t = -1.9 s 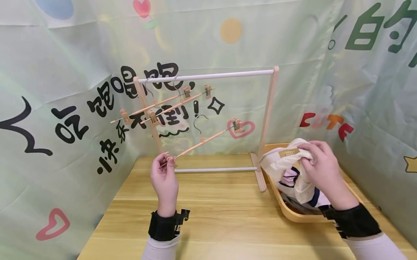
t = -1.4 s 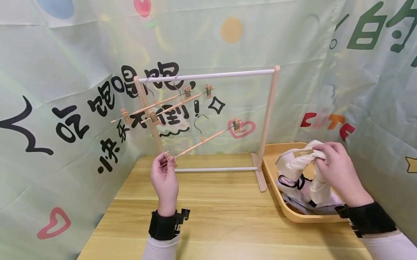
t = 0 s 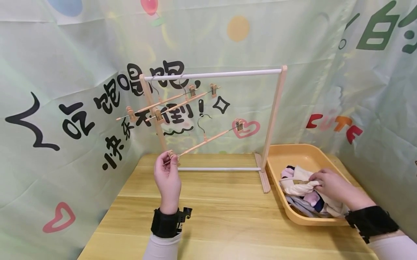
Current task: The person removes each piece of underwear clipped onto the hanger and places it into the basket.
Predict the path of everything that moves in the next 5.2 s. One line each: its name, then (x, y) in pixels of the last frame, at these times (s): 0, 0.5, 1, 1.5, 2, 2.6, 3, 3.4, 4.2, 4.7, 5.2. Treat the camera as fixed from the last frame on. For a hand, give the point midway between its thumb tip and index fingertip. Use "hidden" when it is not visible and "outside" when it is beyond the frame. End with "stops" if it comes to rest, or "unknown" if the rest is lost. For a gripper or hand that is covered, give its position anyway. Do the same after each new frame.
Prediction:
cream underwear: (308, 186) (305, 188) (303, 188) (304, 190) (327, 198) stops
right hand: (317, 186) (314, 192) (313, 198) (312, 201) (310, 195) (308, 172) (301, 167) (300, 158) (284, 155) (272, 157) (267, 161)

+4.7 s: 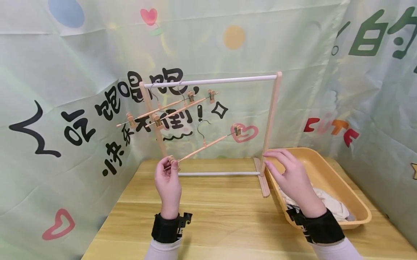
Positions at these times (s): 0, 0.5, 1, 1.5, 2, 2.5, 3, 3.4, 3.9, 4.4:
wooden clip hanger: (205, 147) (208, 147) (205, 148) (204, 148) (205, 148) (203, 148) (201, 142) (200, 135) (200, 128) (202, 118)
left hand: (177, 159) (180, 160) (180, 161) (180, 161) (181, 160) (179, 160) (176, 153) (174, 148) (173, 141) (173, 130)
right hand: (270, 160) (264, 164) (260, 167) (258, 169) (258, 170) (257, 170) (257, 171) (256, 172) stops

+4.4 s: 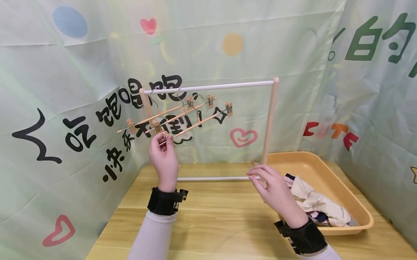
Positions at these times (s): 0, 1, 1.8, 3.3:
wooden clip hanger: (199, 123) (197, 108) (200, 107) hidden
left hand: (172, 135) (172, 118) (175, 116) unknown

